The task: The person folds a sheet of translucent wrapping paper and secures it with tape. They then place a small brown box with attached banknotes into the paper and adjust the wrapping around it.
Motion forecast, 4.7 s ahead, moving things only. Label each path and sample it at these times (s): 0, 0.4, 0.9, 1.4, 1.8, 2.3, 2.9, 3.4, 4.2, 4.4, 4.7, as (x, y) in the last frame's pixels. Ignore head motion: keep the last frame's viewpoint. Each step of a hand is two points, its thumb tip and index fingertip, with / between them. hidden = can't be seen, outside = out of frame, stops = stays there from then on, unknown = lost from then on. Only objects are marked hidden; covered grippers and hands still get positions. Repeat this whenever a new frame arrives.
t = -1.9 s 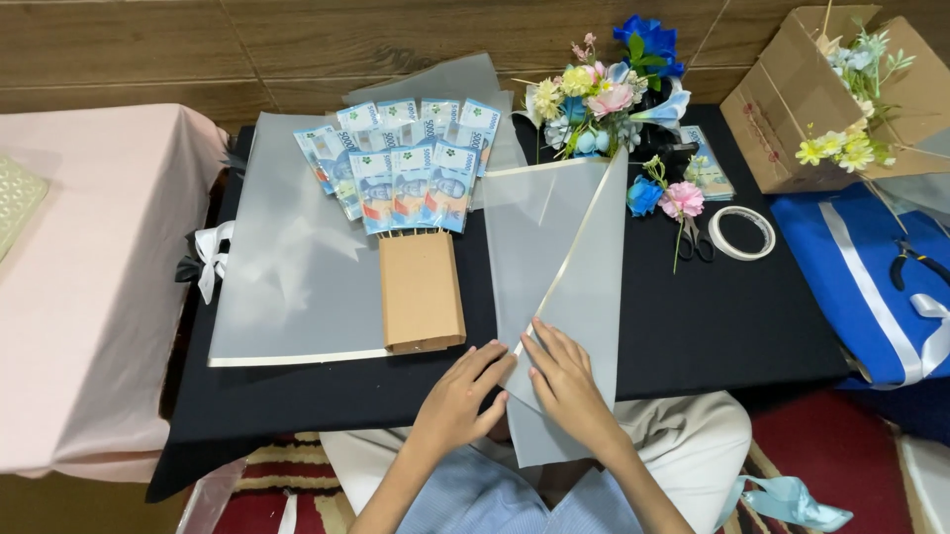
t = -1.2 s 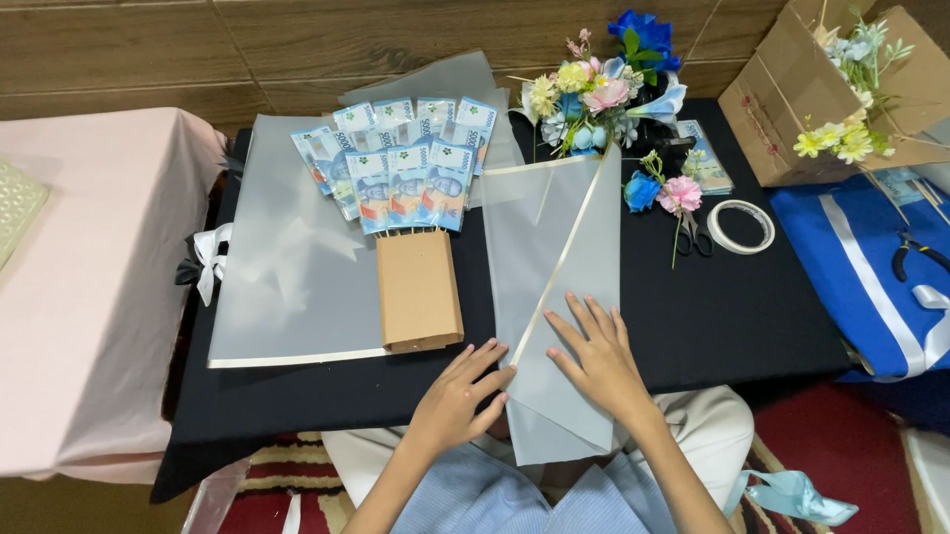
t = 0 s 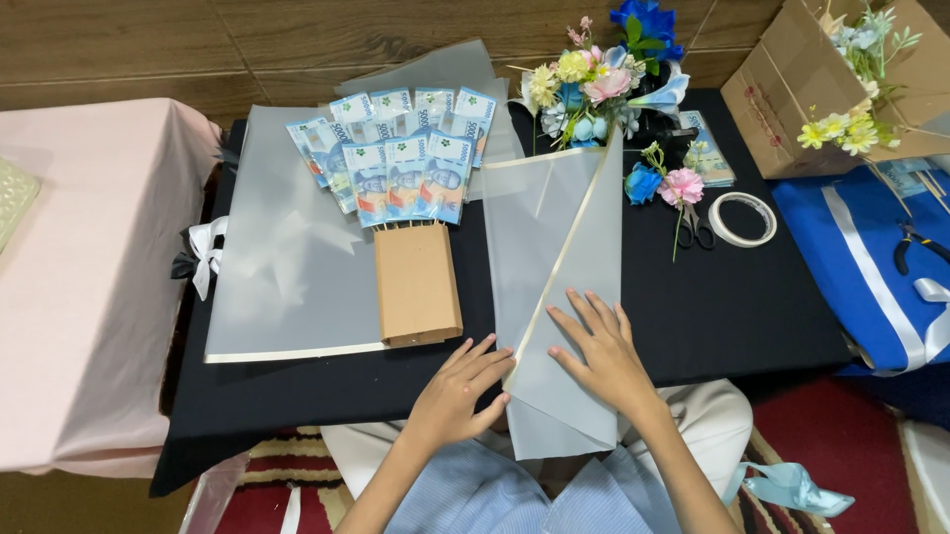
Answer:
left hand: (508, 394)/(514, 362) (508, 392)/(515, 371) (512, 390)/(514, 374) (511, 389)/(512, 376) (512, 381)/(508, 377) (511, 384)/(504, 378) (508, 381)/(510, 376) (509, 357)/(526, 354) (516, 353)/(538, 345) stops
right hand: (552, 350)/(549, 308) (552, 351)/(548, 307) (559, 333)/(562, 295) (560, 332)/(562, 293) (555, 330)/(562, 296) (555, 330)/(561, 295) (554, 329)/(560, 294) (552, 328)/(559, 294) (589, 303)/(589, 275) (692, 259)/(687, 244) (694, 229)/(686, 219)

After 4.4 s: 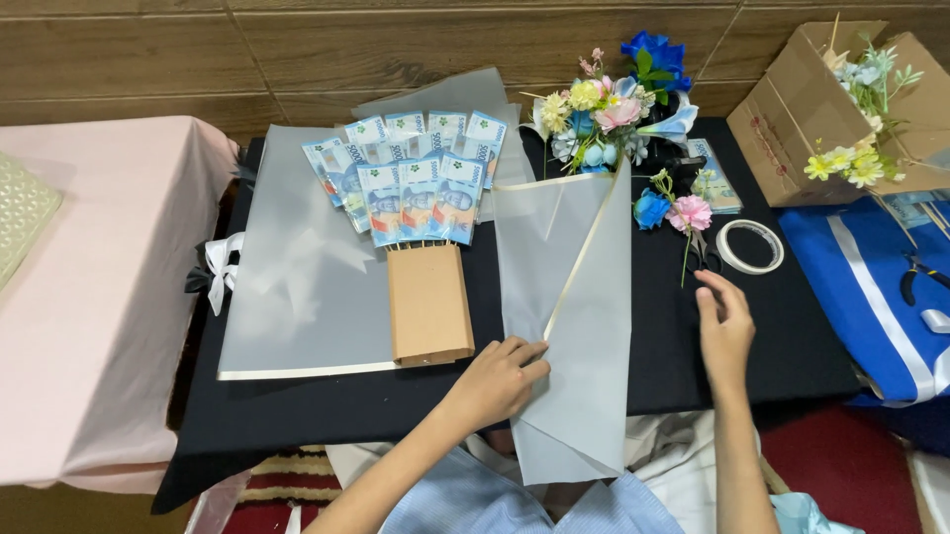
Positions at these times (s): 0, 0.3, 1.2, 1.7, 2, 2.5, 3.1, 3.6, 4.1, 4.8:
right hand: (703, 288)/(698, 273) (704, 258)/(696, 248) (694, 153)/(692, 156) (687, 147)/(697, 150) (690, 157)/(695, 156) (688, 162)/(691, 162) (683, 167)/(685, 171) (685, 166)/(694, 183) (685, 172)/(683, 177) (619, 269)/(612, 257)

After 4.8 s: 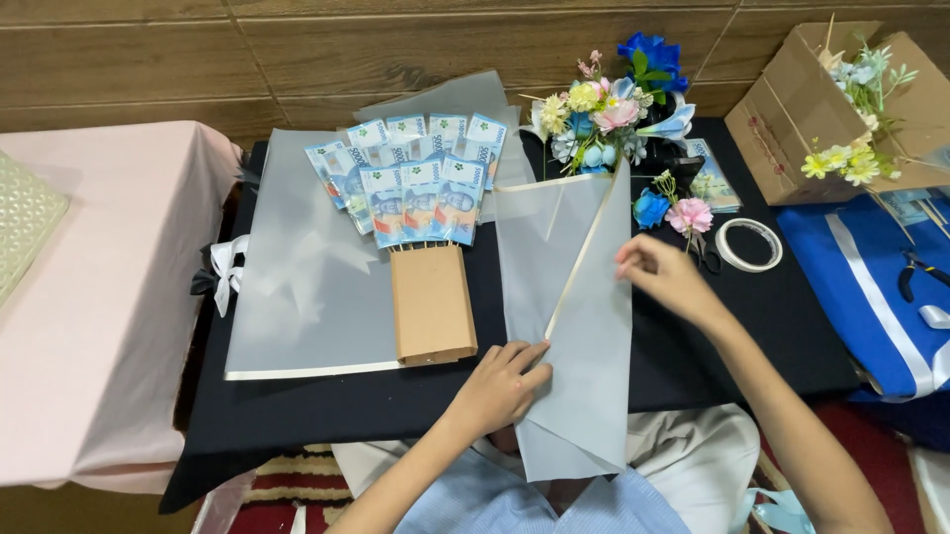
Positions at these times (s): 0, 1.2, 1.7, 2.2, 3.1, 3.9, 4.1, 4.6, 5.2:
small piece of clear tape: (625, 267) (537, 325) (530, 321) (528, 321) (553, 335) (562, 342) stops
left hand: (528, 384)/(549, 373) (526, 385)/(550, 373) (527, 384)/(549, 372) (525, 385)/(546, 371) (523, 387)/(546, 370) (500, 438)/(511, 417) (503, 441)/(511, 413) (515, 437)/(524, 403) (514, 439)/(522, 402)
right hand: (622, 272)/(615, 261) (548, 336)/(524, 310) (548, 337)/(523, 307) (544, 337)/(521, 302) (541, 341)/(529, 281) (616, 371)/(622, 332) (605, 375)/(603, 343) stops

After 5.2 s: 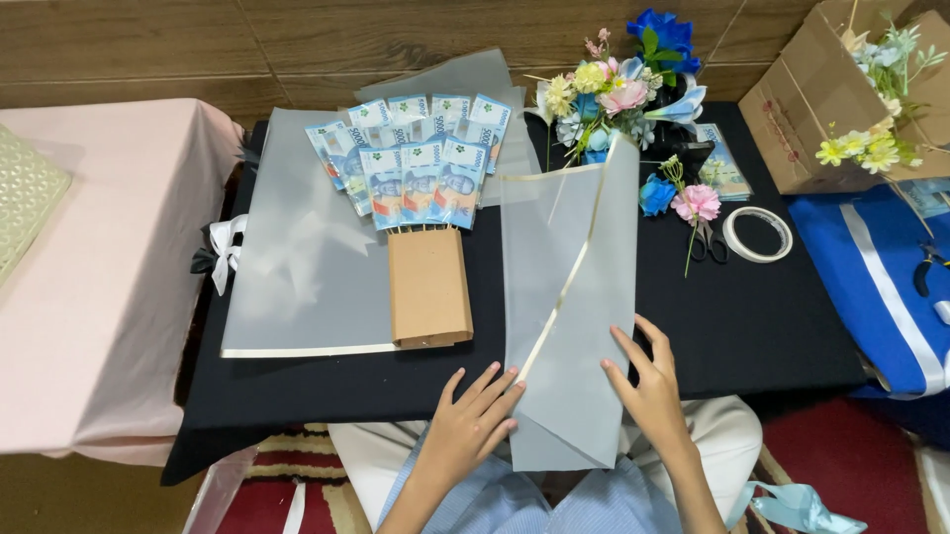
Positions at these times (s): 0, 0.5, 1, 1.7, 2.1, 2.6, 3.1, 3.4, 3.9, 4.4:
translucent gold-edged wrapping sheet: (570, 304) (577, 271) (574, 281) (578, 282) (582, 281) (588, 286) stops
translucent gold-edged wrapping sheet: (318, 236) (318, 236) (318, 236) (325, 234) (329, 233) (326, 237) (326, 241) (324, 243) (302, 260) (314, 262)
left hand: (514, 419)/(523, 384) (535, 393)/(532, 349) (431, 379)/(440, 352) (287, 334)/(272, 303) (297, 333)/(264, 300) (298, 336)/(241, 306) (306, 342)/(235, 309) (306, 346)/(231, 315) (275, 373)/(185, 354) (282, 378)/(204, 355)
right hand: (609, 363)/(613, 329) (621, 329)/(633, 293) (617, 327)/(620, 299) (622, 319)/(628, 291) (635, 307)/(645, 278) (583, 328)/(590, 295) (440, 354)/(400, 332) (439, 347)/(405, 331) (424, 340)/(408, 315) (425, 382)/(410, 354)

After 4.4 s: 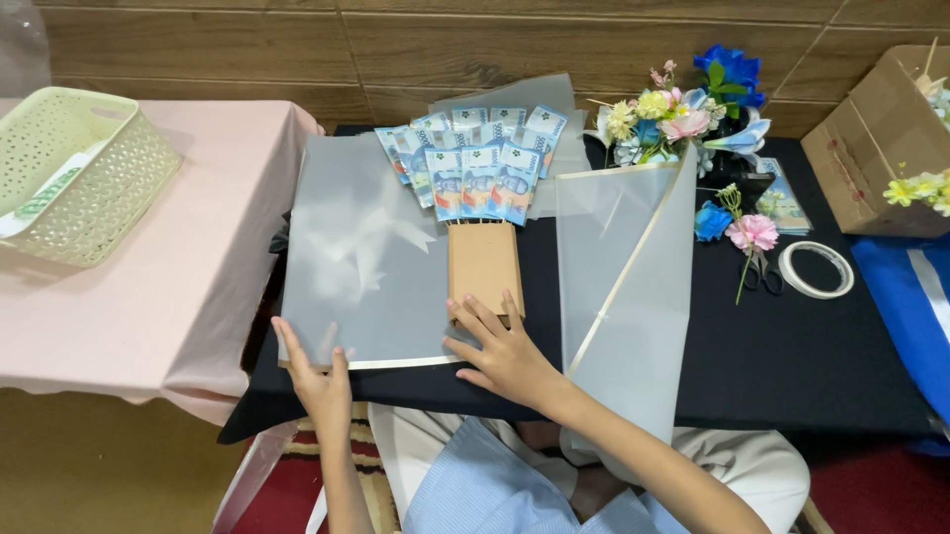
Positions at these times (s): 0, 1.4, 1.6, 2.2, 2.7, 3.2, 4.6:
translucent gold-edged wrapping sheet: (374, 249) (359, 227) (453, 215) (585, 311) (548, 325) (554, 330) (648, 303)
brown box with attached banknotes: (479, 217) (512, 216) stops
left hand: (334, 351)/(272, 320) (278, 394)/(209, 400) (368, 376)/(296, 368) (489, 375)/(416, 331) (433, 351)/(390, 298) (418, 313)/(400, 250) (491, 295)/(450, 257)
right hand: (460, 371)/(449, 343) (504, 358)/(498, 369) (569, 378)/(561, 381) (511, 450)/(520, 437) (690, 343)/(709, 336) (701, 357)/(723, 329) (734, 414)/(734, 392)

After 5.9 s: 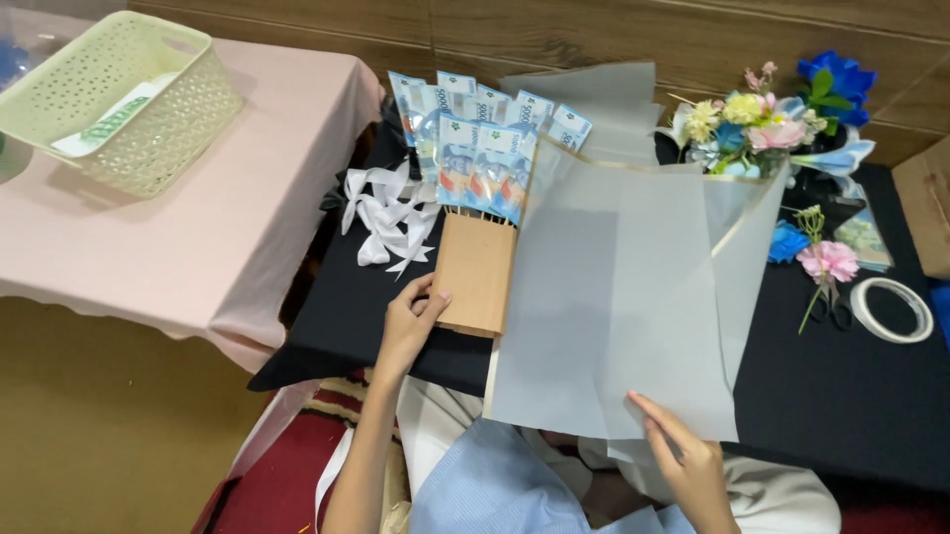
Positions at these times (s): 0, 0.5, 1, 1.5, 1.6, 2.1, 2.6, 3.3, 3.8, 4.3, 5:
translucent gold-edged wrapping sheet: (616, 297) (587, 282) (583, 275) (581, 282) (580, 282) (582, 285) (587, 292) (581, 293) (577, 297) (574, 302) (610, 314)
brown box with attached banknotes: (481, 209) (444, 204) stops
left hand: (447, 295)/(439, 275) (420, 280)/(418, 267) (444, 338)/(425, 307) (482, 383)/(490, 372) (507, 389)/(506, 369) (570, 402)/(601, 386) (593, 394)/(617, 375) (595, 416)/(614, 397) (596, 418)/(618, 399) (596, 385)/(592, 357) (602, 397)/(607, 367)
right hand: (650, 426)/(633, 399) (626, 410)/(612, 381) (620, 406)/(616, 371) (661, 400)/(658, 375) (655, 409)/(653, 384) (643, 410)/(651, 367) (644, 404)/(641, 376) (635, 411)/(631, 383) (632, 417)/(621, 390) (630, 404)/(628, 385) (640, 427)/(641, 402)

